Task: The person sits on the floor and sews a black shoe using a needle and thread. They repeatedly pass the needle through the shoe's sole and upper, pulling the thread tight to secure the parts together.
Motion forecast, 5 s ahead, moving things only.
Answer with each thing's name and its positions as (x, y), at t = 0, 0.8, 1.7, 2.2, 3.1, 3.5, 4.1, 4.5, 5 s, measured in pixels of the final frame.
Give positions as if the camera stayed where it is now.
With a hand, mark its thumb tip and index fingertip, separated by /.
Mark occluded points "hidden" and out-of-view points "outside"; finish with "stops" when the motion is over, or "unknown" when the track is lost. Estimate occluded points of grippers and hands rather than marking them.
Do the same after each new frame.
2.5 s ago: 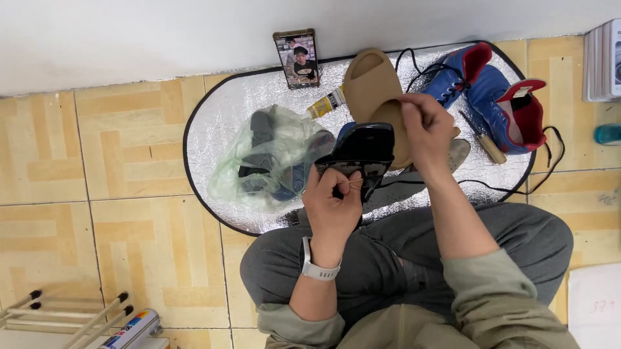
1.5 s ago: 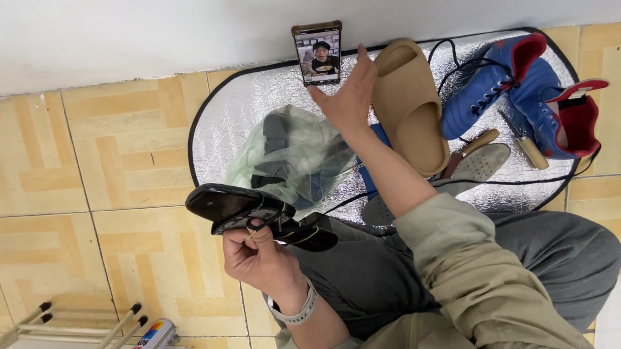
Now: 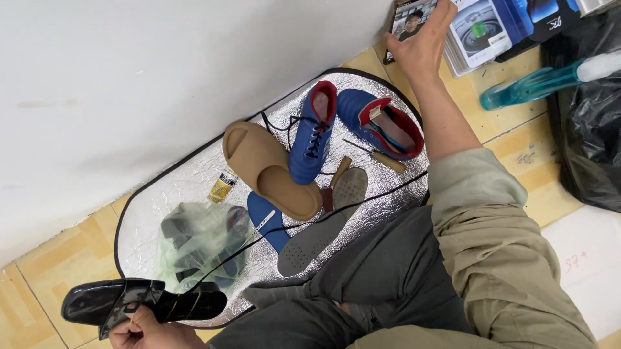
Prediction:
black sandal: (141, 302) (149, 297) (157, 299) (265, 264) (288, 271) (290, 265) (295, 258) (291, 255) (299, 272)
smartphone: (411, 23) (399, 23) (403, 35) (384, 101) stops
black shoelace: (310, 222) (310, 220) (324, 220) (367, 214) (364, 214) (362, 211) (366, 212) (366, 210) (368, 224)
left hand: (131, 307)/(138, 327) (138, 298)/(149, 318) (153, 304)/(160, 320) (268, 272)/(267, 292) (292, 281)/(287, 305) (301, 277)/(294, 301) (298, 267)/(303, 288) (294, 271)/(297, 289) (299, 280)/(303, 301)
right hand: (390, 33)/outside (387, 16)/outside (403, 21)/outside (343, 270)/(331, 261) (297, 292)/(304, 282) (304, 280)/(304, 278) (311, 266)/(311, 268) (301, 274)/(303, 266) (310, 288)/(313, 281)

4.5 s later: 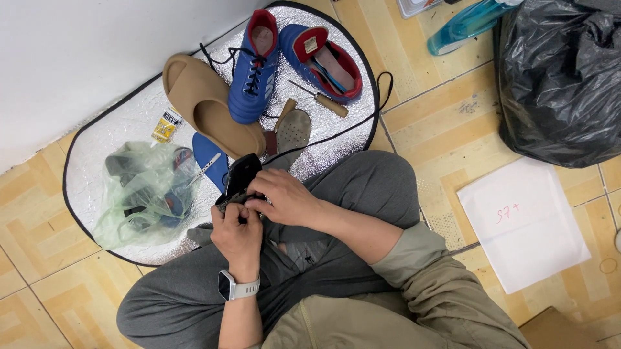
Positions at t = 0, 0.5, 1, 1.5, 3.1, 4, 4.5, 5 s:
black sandal: (241, 184) (245, 200) (238, 237) (252, 238) (194, 205) (249, 226) (240, 225) (259, 217)
black shoelace: (320, 142) (319, 153) (306, 199) (169, 282) (416, 210) (383, 247) (358, 247) (366, 236)
left hand: (245, 202)/(246, 218) (247, 209)/(248, 227) (252, 241)/(248, 260) (257, 246)/(246, 263) (206, 207)/(206, 234) (254, 232)/(253, 260) (251, 231)/(246, 263) (262, 238)/(257, 244)
right hand: (248, 202)/(251, 195) (254, 214)/(258, 209) (236, 255)/(220, 237) (196, 289)/(143, 267) (572, 202)/(576, 186) (272, 240)/(263, 233) (263, 256)/(273, 281) (273, 256)/(282, 281)

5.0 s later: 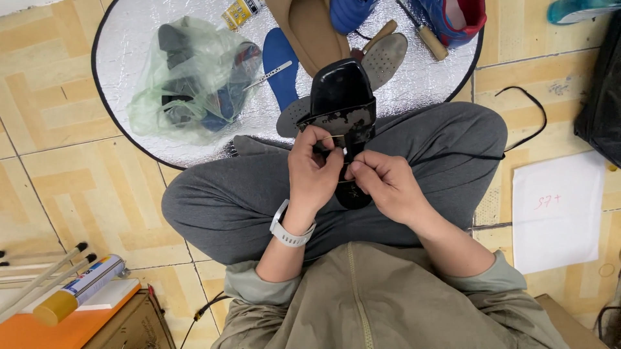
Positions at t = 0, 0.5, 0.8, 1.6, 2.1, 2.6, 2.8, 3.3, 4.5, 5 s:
black sandal: (343, 118) (349, 115) (349, 118) (357, 129) (351, 133) (361, 133) (365, 130) (367, 128) (297, 90) (154, 51)
black shoelace: (495, 156) (499, 144) (510, 147) (526, 155) (519, 155) (527, 162) (526, 162) (522, 163) hidden (423, 118)
left hand: (337, 144)/(332, 149) (345, 138)/(335, 149) (342, 140)/(335, 153) (347, 156)/(345, 165) (346, 146)/(335, 165) (353, 147)/(338, 173) (359, 148)/(343, 173) (364, 146)/(345, 169) (303, 105)/(285, 124) (168, 54)/(167, 90)
right hand: (357, 161)/(359, 191) (353, 157)/(353, 179) (363, 165)/(363, 160) (367, 151)/(365, 150) (364, 160)/(362, 159) (357, 156)/(363, 151) (366, 155)/(364, 156) (374, 146)/(372, 140) unknown

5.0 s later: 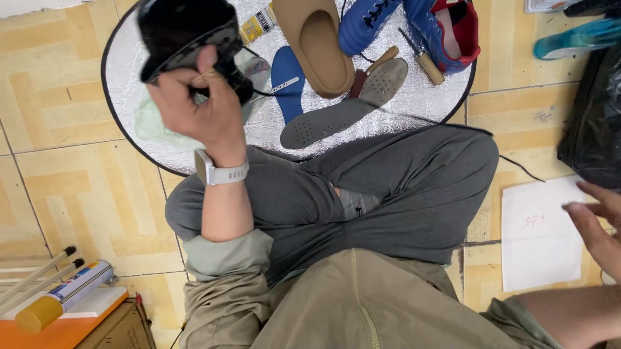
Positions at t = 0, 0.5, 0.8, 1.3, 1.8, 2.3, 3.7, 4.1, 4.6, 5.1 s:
black sandal: (194, 48) (199, 76) (222, 55) (264, 72) (326, 159) (284, 113) outside (284, 7) (282, 10) (296, 17)
black shoelace: (427, 120) (398, 94) (376, 72) (383, 88) (423, 159) (406, 141) (470, 57) (456, 39) (445, 42) (456, 50)
metal tweezers: (281, 86) (281, 86) (281, 86) (281, 86) (281, 86) hidden (323, 53) (338, 42) (340, 44) (360, 47)
left hand: (204, 52)/(201, 84) (204, 93)/(201, 111) (226, 62)/(227, 96) (269, 84)/(268, 115) (333, 185)/(318, 185) (287, 131)/(272, 147) (301, 34)/(292, 59) (302, 38)/(292, 63) (299, 40)/(288, 66) (302, 53)/(286, 57)
right hand: (574, 207)/(581, 183) (323, 57)/(308, 51) (262, 78)/(253, 74) (288, 112)/(283, 128) (333, 207)/(337, 220) (336, 173)/(330, 179) (338, 52)/(338, 42) (346, 41)/(349, 28) (348, 43)/(348, 30) (379, 40)/(376, 23)

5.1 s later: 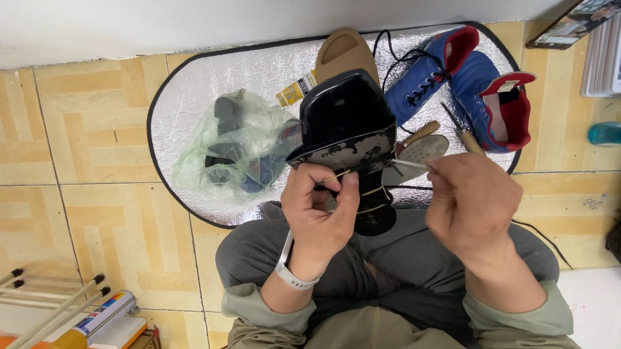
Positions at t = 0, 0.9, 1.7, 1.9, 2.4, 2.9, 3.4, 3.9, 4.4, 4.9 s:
black sandal: (349, 145) (382, 149) (388, 149) (389, 147) (387, 145) (374, 152) (366, 155) (377, 160) (381, 163) (386, 156)
black shoelace: (529, 228) (579, 239) (590, 243) (591, 243) (575, 225) (556, 225) (547, 235) (564, 238) (573, 238) (569, 234)
metal tweezers: (411, 165) (404, 175) (401, 175) (401, 174) (400, 172) (390, 175) (386, 183) (393, 183) stops
left hand: (351, 179)/(335, 185) (359, 184)/(362, 185) (362, 185)/(367, 183) (359, 189)/(369, 183) (361, 183)/(367, 181) (370, 175)/(355, 193) (354, 172)/(350, 193) (370, 172)/(358, 194) (376, 179)/(350, 192) (374, 176)/(355, 185)
right hand: (434, 170)/(435, 161) (434, 172)/(428, 162) (435, 166)/(430, 162) (438, 165)/(432, 165) (439, 167)/(433, 167) (407, 174)/(416, 168) (401, 187)/(406, 175) (421, 185)/(408, 182) (421, 198)/(419, 201) (419, 194)/(418, 197)

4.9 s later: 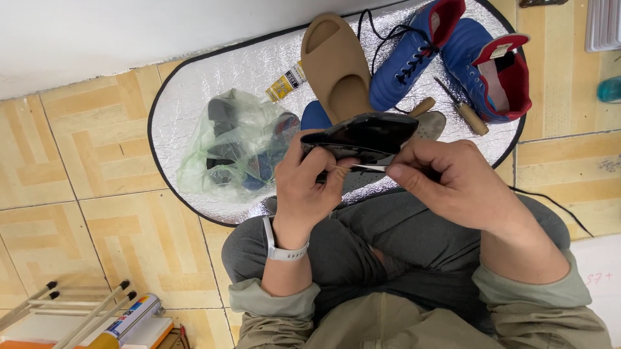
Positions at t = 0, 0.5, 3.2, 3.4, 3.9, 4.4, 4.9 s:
black sandal: (359, 140) (381, 125) (217, 155) (230, 152) (340, 158) (353, 134) (378, 136)
black shoelace: (548, 199) (555, 196) hidden (326, 145) (347, 175) (390, 160) (373, 156)
metal tweezers: (372, 169) (381, 138) hidden hidden (373, 214) (459, 171) (386, 178)
left hand: (350, 160)/(331, 172) (370, 164)/(356, 159) (231, 161)/(238, 179) (247, 163)/(244, 174) (349, 161)/(334, 181) (351, 152)/(344, 170) (369, 154)/(359, 164)
right hand: (397, 174)/(397, 178) (404, 148)/(402, 152) unknown

